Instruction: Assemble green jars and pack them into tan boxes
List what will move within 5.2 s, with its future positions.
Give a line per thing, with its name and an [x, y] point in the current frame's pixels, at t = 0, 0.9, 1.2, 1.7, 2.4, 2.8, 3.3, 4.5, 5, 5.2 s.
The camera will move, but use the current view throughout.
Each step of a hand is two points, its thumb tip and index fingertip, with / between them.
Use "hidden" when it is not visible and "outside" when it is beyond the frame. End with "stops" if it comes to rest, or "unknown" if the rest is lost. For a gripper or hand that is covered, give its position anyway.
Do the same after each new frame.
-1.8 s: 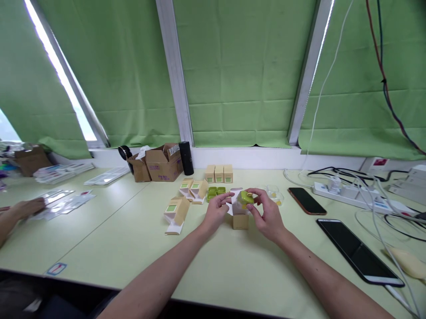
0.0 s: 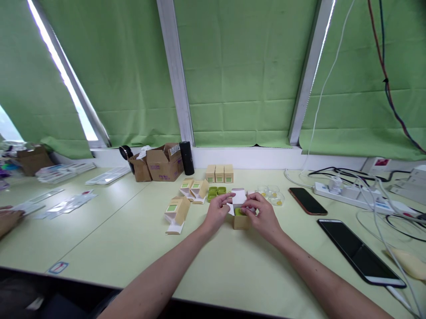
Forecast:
left hand: [230, 211]/[236, 196] [229, 208]/[236, 195] [230, 202]/[236, 196] [233, 204]/[235, 195] [239, 206]/[234, 196] stops
right hand: [243, 207]/[240, 210] [253, 198]/[249, 198] [254, 198]/[250, 197] [253, 200]/[250, 195] [252, 204]/[251, 195] [251, 203]/[250, 195] [246, 203]/[249, 196] [244, 206]/[246, 196] stops

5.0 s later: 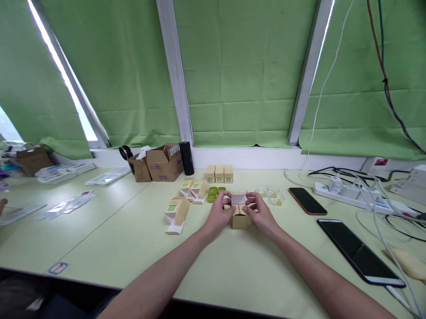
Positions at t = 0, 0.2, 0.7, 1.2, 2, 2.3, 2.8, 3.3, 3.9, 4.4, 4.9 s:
right hand: [243, 206]/[246, 197] [243, 206]/[246, 196] [244, 206]/[246, 197] [247, 207]/[246, 204] [247, 212]/[246, 212] [247, 213]/[246, 214] [246, 214]/[248, 218] [247, 217]/[249, 220] [251, 209]/[248, 202] [253, 210]/[247, 199] [256, 220]/[251, 211]

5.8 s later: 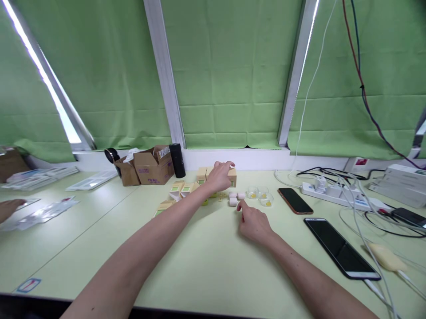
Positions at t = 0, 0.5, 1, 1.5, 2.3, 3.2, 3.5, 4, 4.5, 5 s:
green jar shell: [202, 200] [202, 200] [202, 200] [202, 200] [202, 200] [202, 200] [203, 200] [203, 201] [213, 202] [228, 205]
left hand: [228, 180]/[235, 167] [231, 184]/[237, 173] [240, 194]/[240, 183] [241, 188]/[238, 178] unknown
right hand: [247, 223]/[239, 212] [246, 223]/[239, 211] [246, 222]/[239, 211] [246, 223]/[239, 211] [246, 223]/[238, 211] [245, 223]/[237, 212] [241, 221]/[236, 213] [240, 220]/[236, 214] [235, 215]/[234, 208] [232, 212]/[230, 199]

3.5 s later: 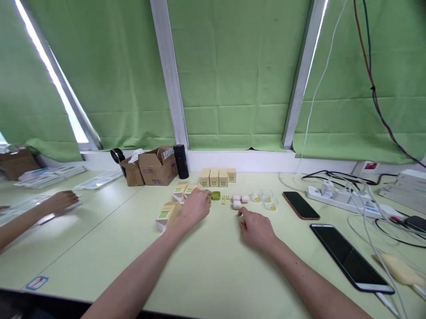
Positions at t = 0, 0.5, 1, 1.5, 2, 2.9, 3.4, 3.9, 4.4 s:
green jar shell: [207, 202] [207, 203] [217, 204] [232, 208] [232, 209] [233, 207] [229, 214] [213, 196] [214, 197]
left hand: [207, 197]/[210, 199] [201, 206]/[204, 208] [214, 209]/[217, 215] [223, 215]/[230, 213] [224, 213]/[230, 203] [221, 209]/[226, 200] [221, 215]/[233, 208] [218, 205]/[214, 191] [218, 205]/[212, 191]
right hand: [245, 224]/[240, 217] [244, 224]/[240, 218] [239, 219]/[238, 211] [237, 216]/[235, 202] [236, 216]/[236, 200] [235, 215]/[235, 203] [233, 219]/[232, 208] [231, 221]/[224, 211] [228, 215]/[224, 214]

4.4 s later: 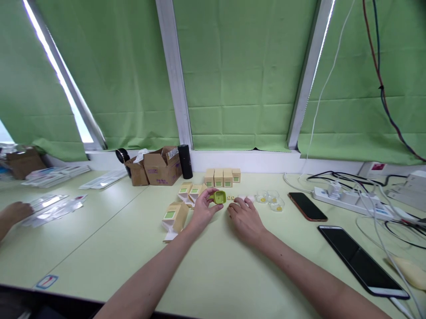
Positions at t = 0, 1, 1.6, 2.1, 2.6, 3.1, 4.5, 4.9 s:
green jar shell: [220, 197] [233, 208] [236, 211] [238, 215] [239, 216] [239, 216] [239, 212] [241, 211]
small gold ring pin: hidden [247, 209] [245, 212] [241, 214] [241, 215] hidden hidden [236, 211]
left hand: [224, 205]/[218, 191] [236, 218]/[233, 202] [239, 220]/[237, 205] [241, 224]/[242, 209] [243, 226]/[243, 209] [243, 226]/[243, 208] [242, 223]/[239, 202] [235, 212]/[235, 213]
right hand: [234, 216]/[230, 214] [251, 203]/[249, 211] [246, 213]/[245, 211] [248, 217]/[242, 214] [248, 216]/[242, 217] [247, 215]/[242, 217] [246, 220]/[240, 203] [248, 218]/[243, 202]

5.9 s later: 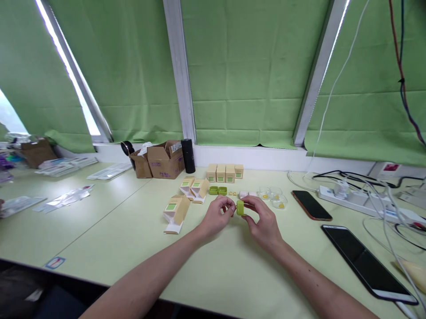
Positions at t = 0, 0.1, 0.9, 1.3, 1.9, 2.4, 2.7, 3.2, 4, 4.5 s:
left hand: [236, 208]/[235, 211] [236, 207]/[234, 211] [235, 206]/[233, 210] [234, 205]/[232, 210] [228, 201]/[229, 199] [238, 214]/[241, 198] stops
right hand: [246, 213]/[242, 201] [247, 213]/[242, 201] [247, 213]/[242, 201] [246, 213]/[242, 200] [248, 213]/[242, 198] [246, 214]/[240, 205] [246, 214]/[238, 207] stops

